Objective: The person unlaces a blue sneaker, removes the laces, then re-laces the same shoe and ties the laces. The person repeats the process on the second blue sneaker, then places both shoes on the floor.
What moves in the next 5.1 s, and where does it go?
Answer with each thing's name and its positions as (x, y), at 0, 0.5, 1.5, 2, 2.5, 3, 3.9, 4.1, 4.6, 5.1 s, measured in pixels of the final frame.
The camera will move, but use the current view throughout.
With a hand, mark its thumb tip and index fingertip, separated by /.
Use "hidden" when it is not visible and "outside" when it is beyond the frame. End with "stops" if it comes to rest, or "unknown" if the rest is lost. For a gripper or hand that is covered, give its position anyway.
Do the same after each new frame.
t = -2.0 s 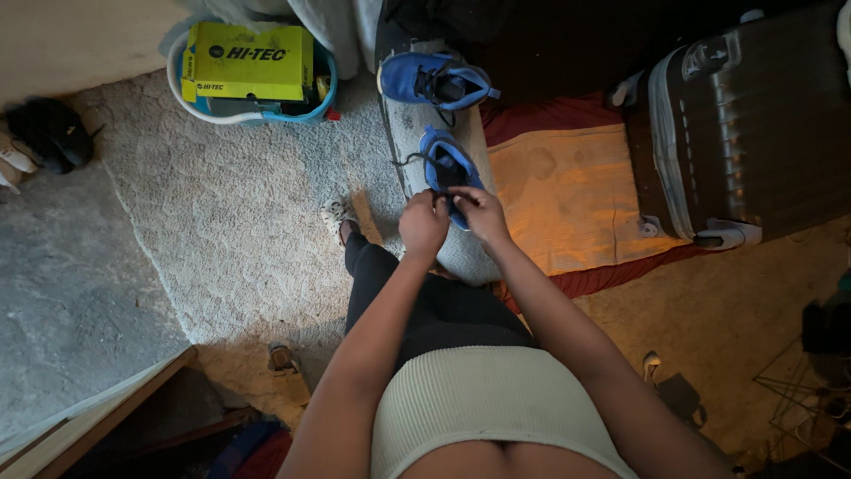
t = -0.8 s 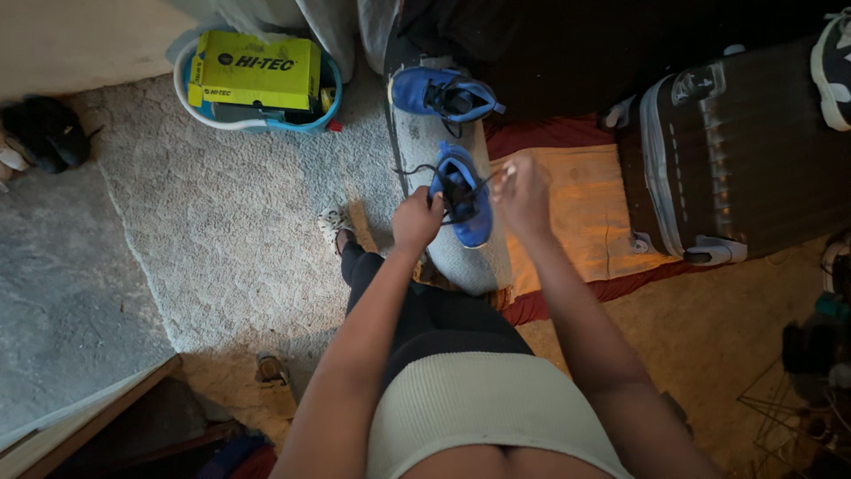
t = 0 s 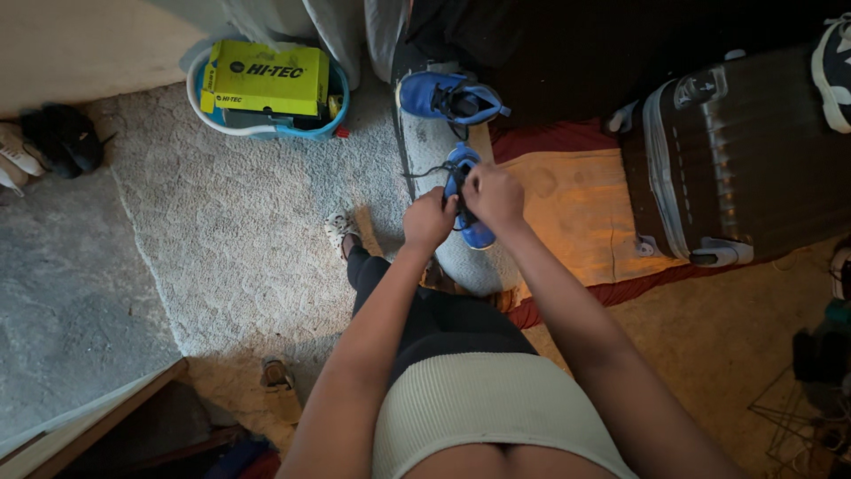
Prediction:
left hand: (455, 197)/(443, 200) (453, 196)/(442, 198) (442, 202)/(426, 196) (454, 206)/(451, 198) (465, 208)/(464, 203) (466, 209)/(462, 205) (413, 155)/(417, 155) (450, 174)/(451, 175) (470, 196)/(466, 195) (448, 195)/(431, 176)
right hand: (467, 178)/(471, 178) (446, 157)/(449, 152) (548, 167)/(537, 161) (575, 179)/(575, 174) (484, 210)/(486, 204) (476, 211)/(481, 203) (483, 207)/(492, 179) (478, 205)/(489, 173) (473, 207)/(486, 187) (576, 168)/(563, 159)

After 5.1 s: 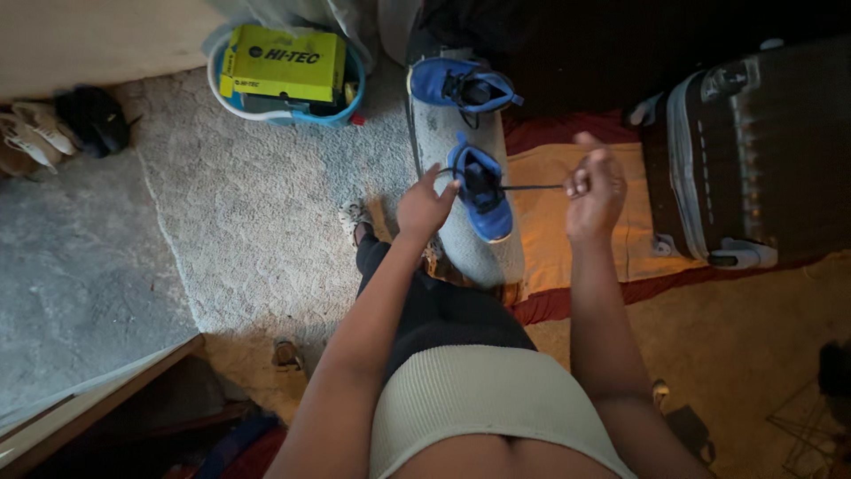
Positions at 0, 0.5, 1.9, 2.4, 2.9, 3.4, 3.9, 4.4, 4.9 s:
black shoelace: (484, 193) (471, 202) (471, 204) (471, 203) (468, 202) (469, 195) (480, 193) (487, 198) (485, 200)
left hand: (455, 184)/(440, 165) (465, 188)/(452, 170) (467, 196)/(456, 203) (469, 192)/(459, 202) (466, 191)/(451, 179) (470, 184)/(458, 179) (470, 205)/(458, 177) (474, 211)/(457, 181) (480, 213)/(463, 215)
right hand: (587, 161)/(574, 151) (476, 201)/(480, 194) (481, 205)/(480, 199) (477, 206)/(477, 201) (466, 211)/(472, 203) (465, 206)/(474, 201) (487, 152)/(487, 131) (495, 211)/(499, 189) (498, 207)/(501, 187)

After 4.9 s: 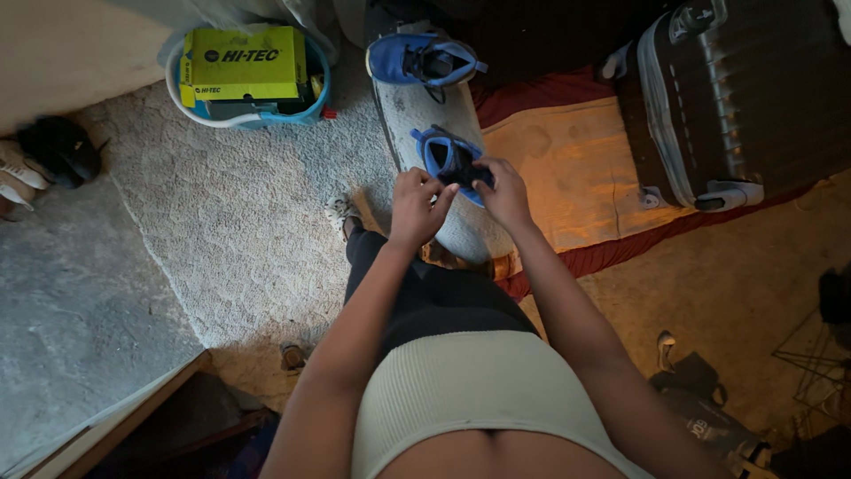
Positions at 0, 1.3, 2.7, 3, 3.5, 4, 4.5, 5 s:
blue sneaker: (456, 166) (473, 165) (471, 167) (469, 166) (470, 166) (462, 176) (465, 176) (468, 171)
black shoelace: (460, 174) (474, 172) (471, 172) (466, 173) (466, 166) (466, 188) (468, 186) (475, 183)
left hand: (455, 188)/(440, 193) (468, 184)/(470, 175) (460, 183)/(462, 170) (454, 183)/(457, 170) (465, 177)/(455, 174) (464, 182)/(455, 176) (466, 181)/(457, 172) (470, 174)/(464, 168)
right hand: (475, 180)/(475, 159) (488, 185)/(491, 181) (472, 187)/(472, 182) (471, 185)/(477, 184) (470, 185)/(475, 186) (618, 361)/(622, 350) (711, 466)/(704, 445) (526, 179)/(522, 177)

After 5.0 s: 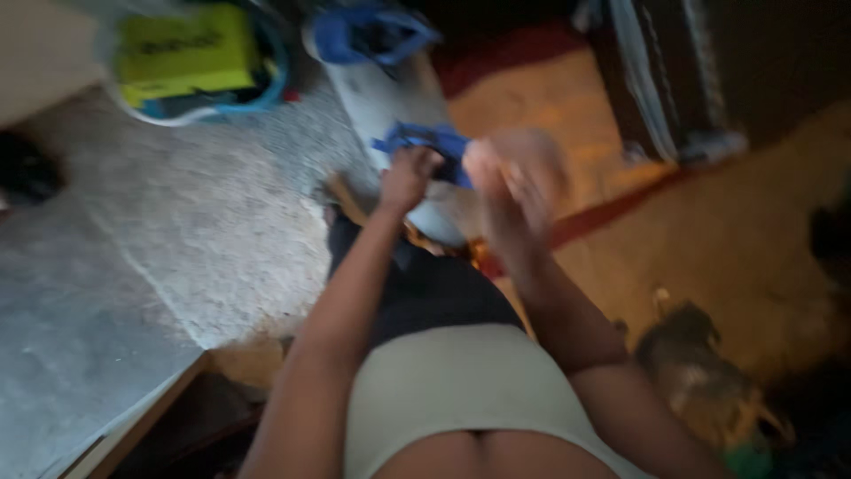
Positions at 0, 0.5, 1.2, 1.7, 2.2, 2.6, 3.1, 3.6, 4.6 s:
blue sneaker: (433, 153) (431, 153) (433, 162) (442, 172) (411, 180) (419, 181) (416, 178) (408, 181) (416, 174)
black shoelace: (443, 165) (436, 169) (438, 168) (445, 174) (415, 189) (422, 186) (425, 187) (414, 184) (426, 179)
left hand: (435, 156)/(430, 150) (425, 164)/(427, 153) (421, 167)/(423, 157) (421, 166)/(428, 160) (336, 145)/(339, 134) (377, 172)/(362, 154) (402, 182)/(404, 166) (400, 180)/(400, 176) (423, 173)/(421, 166)
right hand: (475, 172)/(472, 169) (444, 165)/(447, 159) (470, 128)/(470, 128) (513, 87)/(517, 81) (507, 124)/(513, 125) (523, 115)/(530, 114) (468, 148)/(465, 139) (426, 176)/(433, 168) (433, 175)/(441, 159)

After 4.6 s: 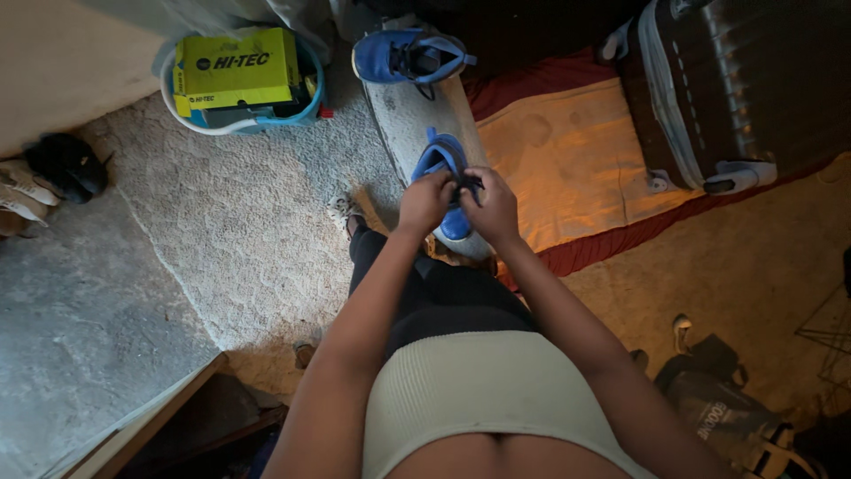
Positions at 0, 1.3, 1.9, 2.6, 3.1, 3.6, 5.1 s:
blue sneaker: (447, 185) (461, 172) stops
black shoelace: (456, 190) (460, 176) (452, 166) (460, 177) (457, 181) (454, 181) (448, 172)
left hand: (453, 184)/(451, 178) (442, 194)/(436, 187) (359, 141)/(365, 159) (456, 190)/(460, 168) (446, 190)/(448, 180) (431, 186)/(426, 171) (346, 169)/(352, 159)
right hand: (464, 186)/(472, 171) (484, 154)/(487, 145) (479, 154)/(481, 143) (483, 166)/(479, 158) (465, 185)/(469, 178) (475, 187)/(477, 178) (462, 153)/(464, 153)

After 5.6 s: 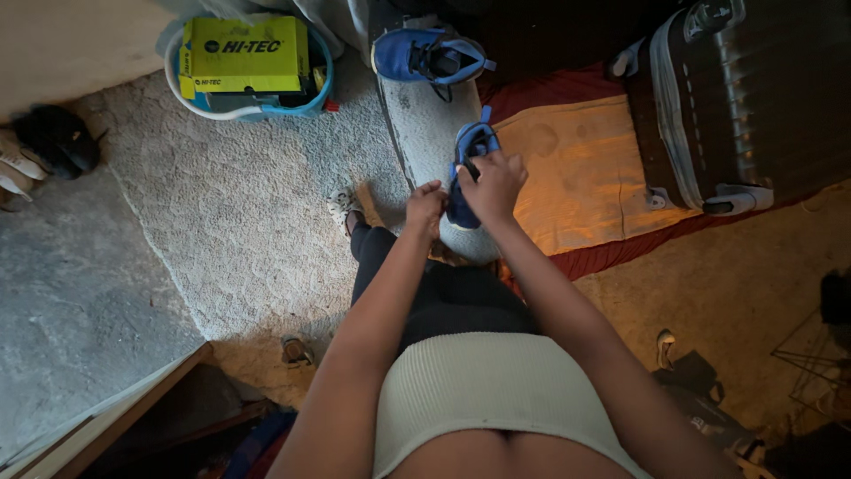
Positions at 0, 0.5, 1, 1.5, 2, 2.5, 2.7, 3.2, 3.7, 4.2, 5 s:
black shoelace: (459, 186) (463, 183) (460, 173) (465, 172) (467, 175) (467, 173) (474, 175) (470, 172) (485, 178) (482, 176) (476, 178)
left hand: (446, 188)/(441, 178) (449, 190)/(453, 191) (410, 164)/(410, 154) (458, 168)/(455, 164) (459, 174)/(456, 171) (458, 171)/(456, 170) (459, 171)/(462, 165) (464, 184)/(467, 144) (470, 179)/(468, 163) (412, 141)/(423, 144) (446, 158)/(448, 158)
right hand: (461, 170)/(473, 165) (475, 168)/(478, 162) (473, 170)/(478, 164) (474, 168)/(477, 163) (472, 169)/(476, 165) (473, 168)/(478, 164) (477, 157)/(481, 156) (476, 171)/(477, 166) (531, 135)/(525, 132) (536, 139)/(533, 121) (491, 164)/(500, 154)

